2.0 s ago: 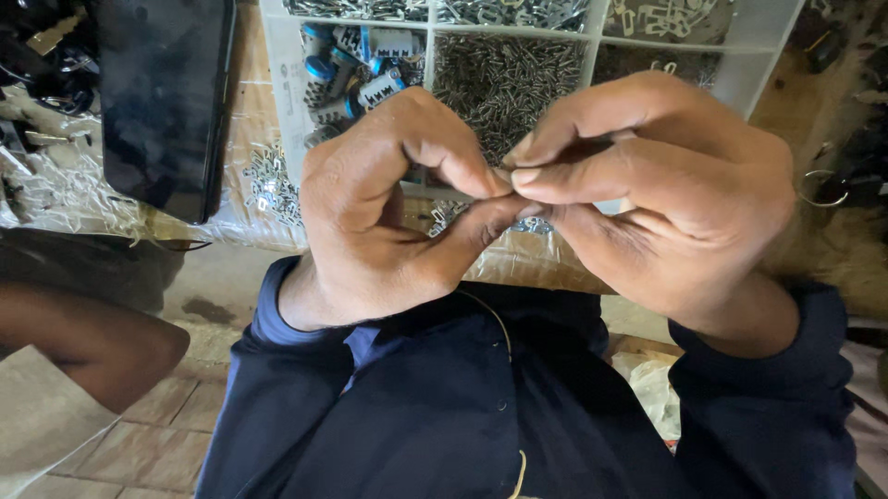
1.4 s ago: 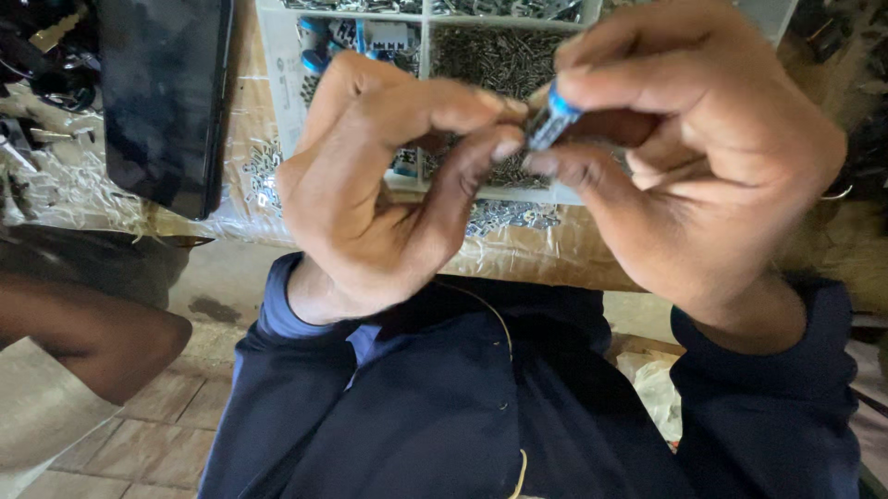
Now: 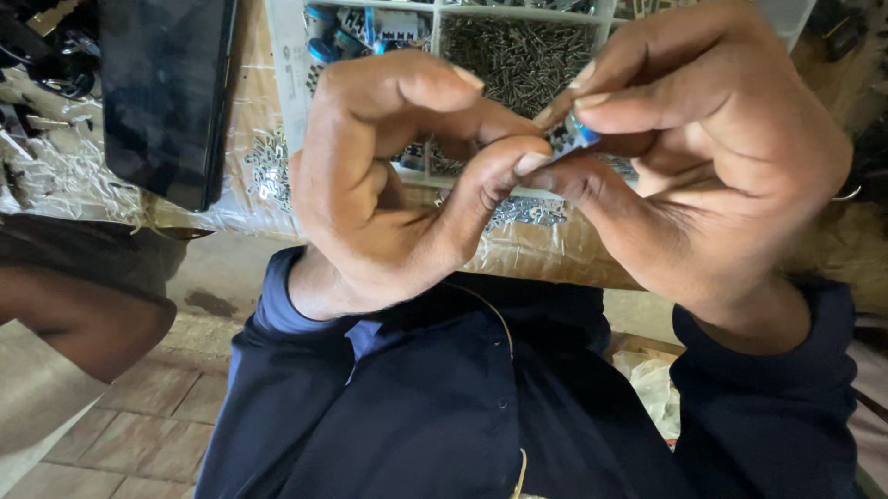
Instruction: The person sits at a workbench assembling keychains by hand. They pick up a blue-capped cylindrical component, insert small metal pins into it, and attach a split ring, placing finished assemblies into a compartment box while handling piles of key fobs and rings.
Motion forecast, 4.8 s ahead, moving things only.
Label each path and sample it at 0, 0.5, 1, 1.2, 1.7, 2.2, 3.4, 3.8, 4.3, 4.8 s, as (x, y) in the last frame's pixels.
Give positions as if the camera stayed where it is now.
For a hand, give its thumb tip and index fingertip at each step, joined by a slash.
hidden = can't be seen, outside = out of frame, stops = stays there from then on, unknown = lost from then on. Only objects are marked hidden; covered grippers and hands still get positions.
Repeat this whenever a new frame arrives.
blue-capped lock cylinder: (572, 137) (555, 127) (580, 98) (561, 120) (573, 104) (572, 88) (577, 328) (747, 340) (749, 305) (561, 347)
pair of black-headed keys on a ring: hidden hidden hidden hidden hidden hidden hidden (675, 360) (722, 256) (722, 256)
left hand: (515, 142)/(448, 88) (551, 159)/(471, 98) (498, 121)/(503, 82) (535, 162)/(506, 125) (503, 125)/(502, 98) (464, 111)/(466, 113) (759, 183)/(803, 149) (600, 343)/(622, 327) (514, 266)/(532, 261) (412, 268)/(431, 258)
right hand: (554, 166)/(600, 100) (564, 141)/(595, 94) (573, 115)/(606, 61) (568, 125)/(571, 93) (583, 123)/(601, 61) (558, 102)/(597, 37) (573, 342)/(595, 325) (733, 354)/(785, 341) (742, 318)/(793, 297) (551, 374)/(573, 334)

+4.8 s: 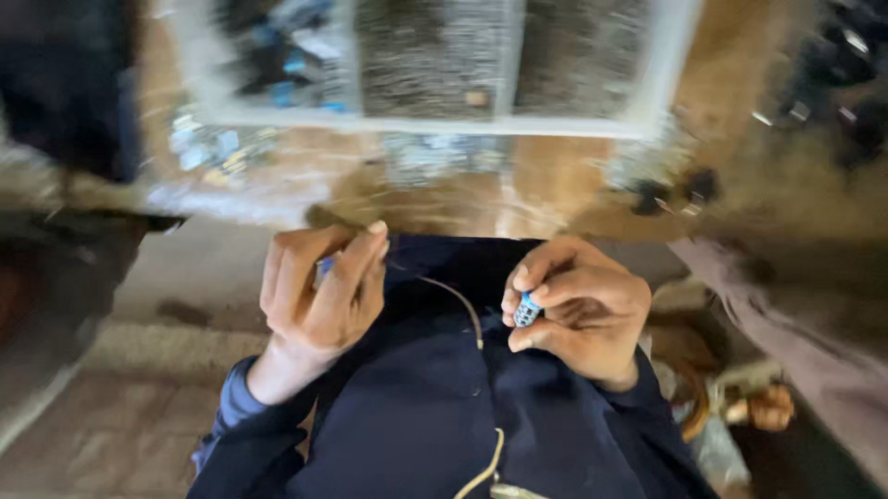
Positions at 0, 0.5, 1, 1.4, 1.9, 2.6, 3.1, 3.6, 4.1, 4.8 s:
blue-capped lock cylinder: (527, 309) (465, 302) (449, 303) (457, 308) (462, 312) (477, 283) (485, 279) (511, 289) (538, 298) (506, 284)
left hand: (371, 242)/(388, 228) (355, 267)/(362, 227) (389, 256)/(402, 218) (331, 231)/(323, 206) (364, 220)/(311, 163) (346, 231)/(339, 227) (367, 258)/(362, 260) (448, 310)/(460, 300) (481, 237)/(490, 186) (409, 253)/(408, 254)
right hand: (520, 339)/(538, 294) (463, 330)/(468, 290) (446, 330)/(450, 288) (458, 331)/(462, 292) (459, 334)/(461, 291) (468, 303)/(480, 262) (474, 306)/(491, 255) (480, 323)/(479, 280) (528, 327)/(549, 280) (490, 310)/(516, 262)

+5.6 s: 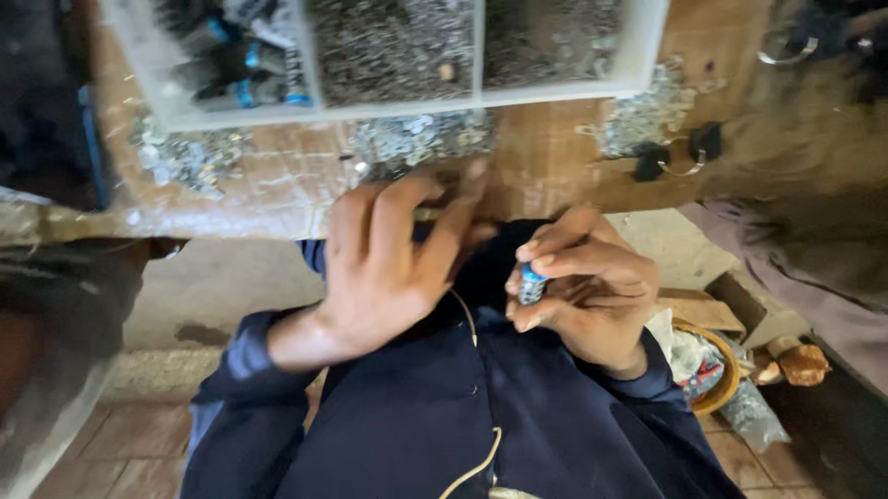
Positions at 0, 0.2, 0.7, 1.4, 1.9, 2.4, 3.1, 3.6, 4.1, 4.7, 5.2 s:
blue-capped lock cylinder: (531, 284) (518, 279) (494, 266) (490, 291) (484, 269) (483, 275) (598, 291) (517, 271) (592, 270) (611, 288) (589, 273)
left hand: (464, 223)/(465, 186) (439, 237)/(446, 230) (468, 301)/(472, 280) (347, 233)/(317, 191) (452, 282)/(454, 278) (478, 282)/(471, 273) (535, 225)/(546, 179) (491, 285)/(502, 281) (540, 243)/(572, 195) (552, 209)/(548, 139) (545, 212)/(564, 153)
right hand: (523, 307)/(537, 267) (512, 306)/(528, 262) (499, 301)/(500, 253) (492, 318)/(488, 264) (481, 300)/(486, 247) (476, 313)/(484, 259) (583, 322)/(609, 270) (512, 298)/(522, 246) (575, 306)/(595, 258) (595, 317)/(620, 265) (578, 299)/(602, 249)

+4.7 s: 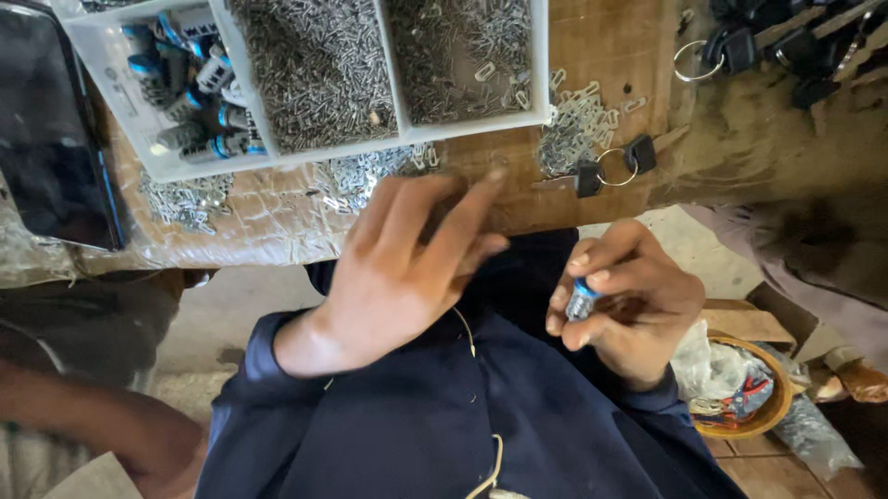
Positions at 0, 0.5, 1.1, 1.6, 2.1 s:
blue-capped lock cylinder: (581, 299) (559, 286) (498, 280) (505, 312) (669, 274)
left hand: (516, 226)/(502, 163) (511, 230)/(519, 174) (425, 281)/(415, 282) (490, 337)/(505, 334) (576, 246)/(604, 213)
right hand: (568, 329)/(589, 277) (550, 312)/(570, 262) (492, 310)/(508, 256) (513, 343)/(509, 293) (672, 301)/(682, 255)

